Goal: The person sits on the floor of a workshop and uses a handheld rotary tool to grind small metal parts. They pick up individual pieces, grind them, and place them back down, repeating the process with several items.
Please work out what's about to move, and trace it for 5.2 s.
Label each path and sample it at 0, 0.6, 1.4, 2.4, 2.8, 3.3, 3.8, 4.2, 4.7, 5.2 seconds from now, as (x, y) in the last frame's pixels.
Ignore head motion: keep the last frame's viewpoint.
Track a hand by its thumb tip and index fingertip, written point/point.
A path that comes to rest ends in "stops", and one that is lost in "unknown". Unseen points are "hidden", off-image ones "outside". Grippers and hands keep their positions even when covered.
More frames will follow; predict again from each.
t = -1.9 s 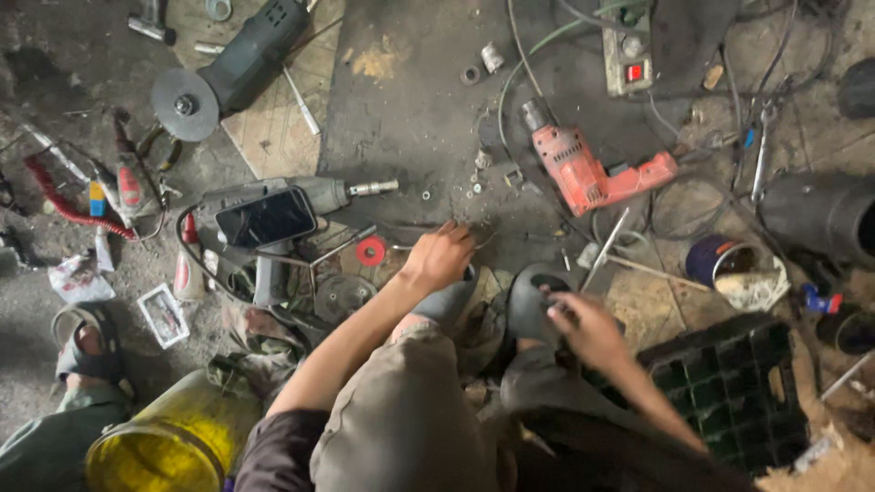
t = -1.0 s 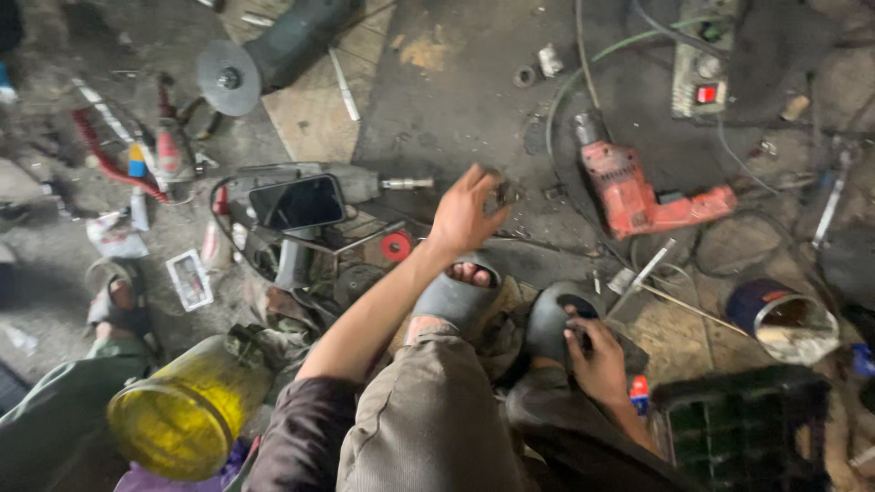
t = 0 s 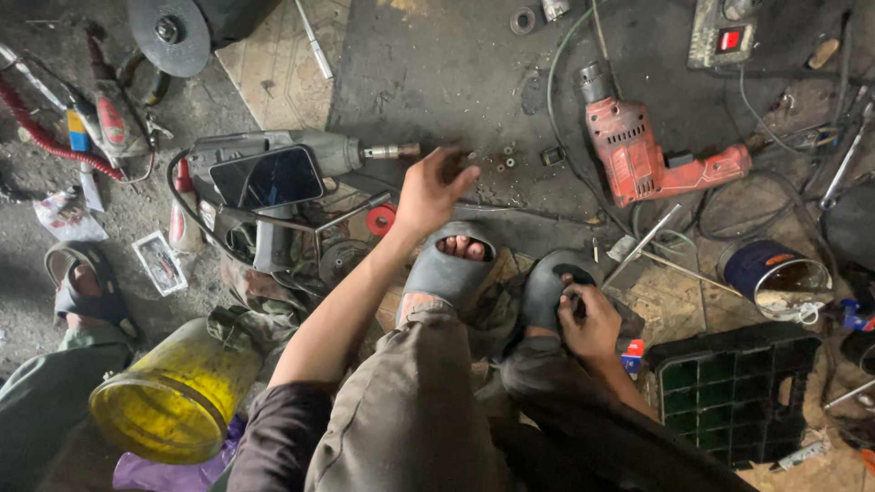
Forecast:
small metal part: (455, 164) (479, 195) (494, 160) (494, 160) (494, 160) (494, 160) (513, 155) (517, 152) (497, 156) (497, 156)
dark grey floor mat: (499, 96) (499, 96) (499, 96) (499, 96) (499, 96) (499, 96) (499, 96) (499, 96) (534, 96) (526, 88)
left hand: (471, 175)/(461, 158) (466, 189)/(483, 181) (490, 216)/(491, 190) (501, 256)/(506, 239) (525, 288)/(534, 262) (524, 279)/(528, 257) (519, 160)/(519, 139) (518, 157)/(522, 125) (478, 225)/(479, 198) (477, 234)/(481, 219)
right hand: (564, 297)/(569, 290) (567, 300)/(573, 293) (588, 257)/(600, 235) (583, 241)/(589, 236) (523, 277)/(517, 278) (526, 272)/(521, 271) (589, 258)/(594, 250) (587, 255)/(601, 239) (587, 248)/(602, 235) (588, 282)/(593, 262)

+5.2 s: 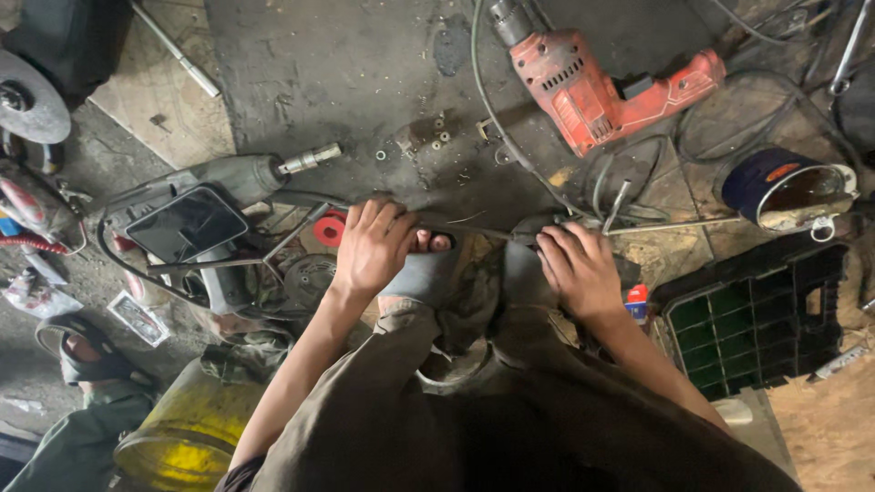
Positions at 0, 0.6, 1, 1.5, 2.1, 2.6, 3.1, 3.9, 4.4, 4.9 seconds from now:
small metal part: (409, 142) (409, 142) (409, 142) (411, 140) (372, 201) (383, 208) (377, 188) (357, 89) stops
left hand: (413, 234)/(413, 218) (398, 247)/(404, 226) (388, 218)/(389, 204) (418, 163)/(406, 125) (398, 202)/(381, 180) (366, 204)/(393, 200) (364, 185)/(387, 175) (304, 229)/(295, 209) (294, 311)/(278, 300) (355, 302)/(336, 290)
right hand: (544, 258)/(543, 237) (542, 253)/(545, 242) (542, 222)/(545, 213) (520, 233)/(521, 220) (521, 230)/(520, 218) (519, 226)/(518, 215) (520, 226)/(519, 215) (520, 221)/(520, 212) (504, 261)/(507, 240) (486, 295)/(487, 261)

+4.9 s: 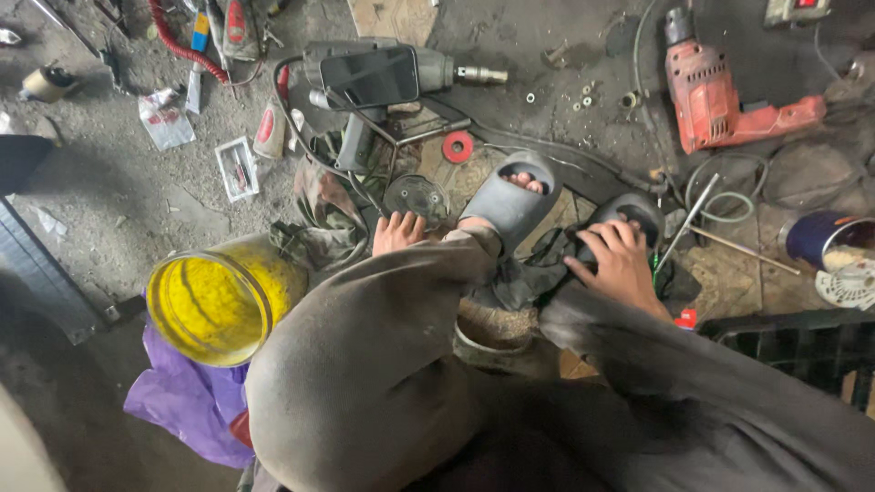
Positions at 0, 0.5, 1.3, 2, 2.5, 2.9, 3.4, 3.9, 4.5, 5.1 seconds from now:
round metal plate with holes: (414, 202) (389, 199) (310, 148) (426, 196) (429, 190) (428, 188) (422, 173) stops
grey rag: (530, 273) (530, 273) (509, 269) (511, 274) (645, 218) (650, 237) (486, 213) stops
dark rag and green screwdriver: (670, 277) (670, 277) (670, 277) (670, 277) (670, 277) (670, 277) (670, 277) (660, 250) (751, 309) (719, 306)
left hand: (429, 243)/(419, 225) (399, 248)/(385, 224) (313, 212)/(312, 203) (400, 229)/(404, 223) (404, 227)/(405, 221) (402, 223)/(408, 217) (401, 209)/(411, 202) (413, 191)/(427, 185) (423, 190)/(436, 182) (405, 200)/(407, 193)
right hand: (566, 264)/(580, 234) (562, 262)/(577, 238) (560, 258)/(572, 239) (541, 293)/(547, 252) (692, 301)/(704, 287) (702, 249)/(705, 260) (701, 231)/(724, 218) (647, 272)/(670, 234) (764, 360)/(786, 315) (715, 340)/(734, 313)

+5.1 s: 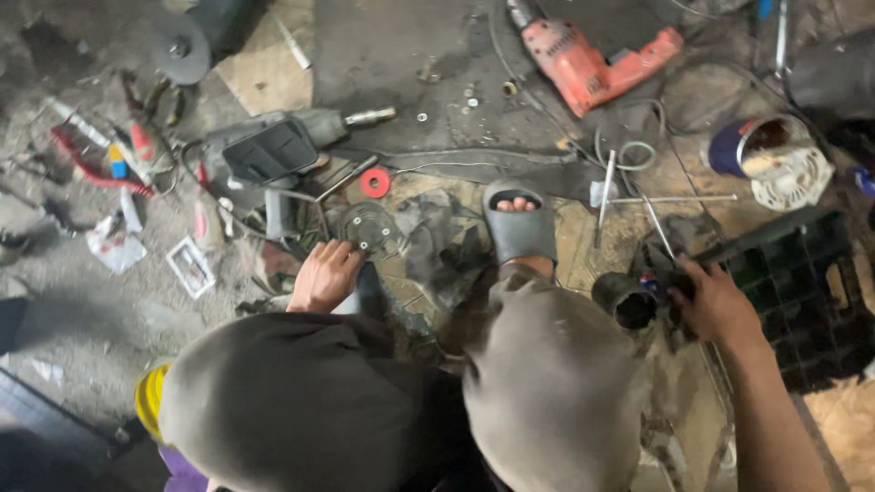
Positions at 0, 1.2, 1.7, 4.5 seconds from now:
dark rag and green screwdriver: (667, 260) (638, 277) stops
left hand: (356, 269)/(355, 262) (292, 262)/(254, 247) (275, 256)/(232, 240) unknown
right hand: (677, 291)/(683, 261) (651, 348)/(637, 281) (642, 303)/(628, 261) unknown

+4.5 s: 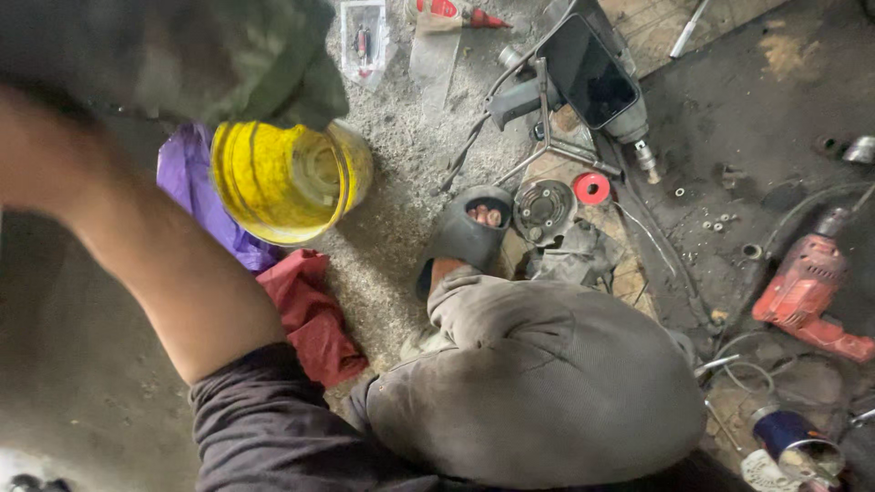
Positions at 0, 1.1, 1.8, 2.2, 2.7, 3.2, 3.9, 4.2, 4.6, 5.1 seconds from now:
red electric drill: (803, 291) (803, 291) (803, 291) (803, 291) (803, 291) (803, 291) (803, 291) (803, 291) (807, 323) (870, 390)

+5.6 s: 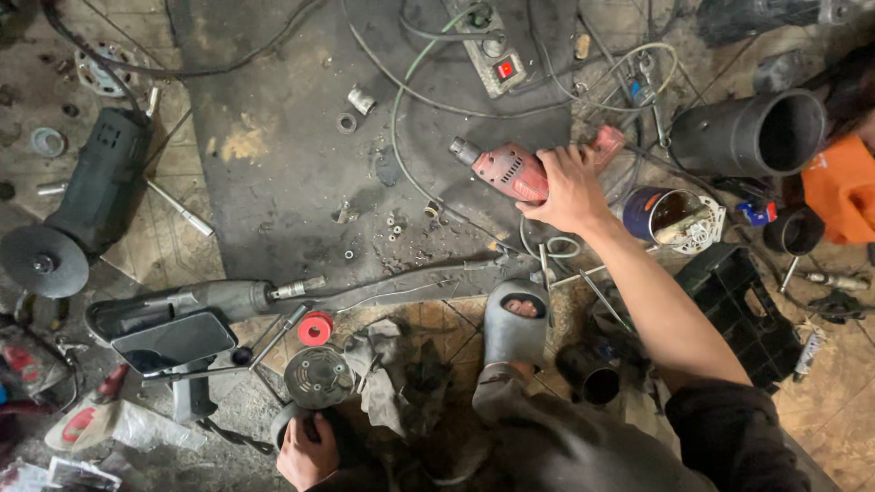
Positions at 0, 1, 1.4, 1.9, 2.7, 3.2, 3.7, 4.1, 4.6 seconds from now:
red electric drill: (526, 175) (554, 171) (565, 151) (567, 166) stops
dark grey floor mat: (355, 157) (355, 157) (355, 157) (355, 157) (371, 204) (399, 233) (413, 234) (422, 241) (447, 241)
left hand: (317, 411)/(310, 417) (321, 420)/(312, 424) (325, 424)/(317, 429) (326, 425)/(319, 430) (331, 429)/(324, 436) (326, 432)/(320, 435) (335, 426)/(326, 433) (339, 429)/(331, 441) (341, 429)/(334, 436)
right hand: (522, 209)/(541, 154) (564, 198)/(561, 143) (573, 179)/(585, 132) (516, 285)/(517, 252) (534, 303)/(534, 286) (466, 345)/(460, 324) (473, 370)/(463, 329) (478, 339)/(477, 315) (474, 328)/(455, 298)

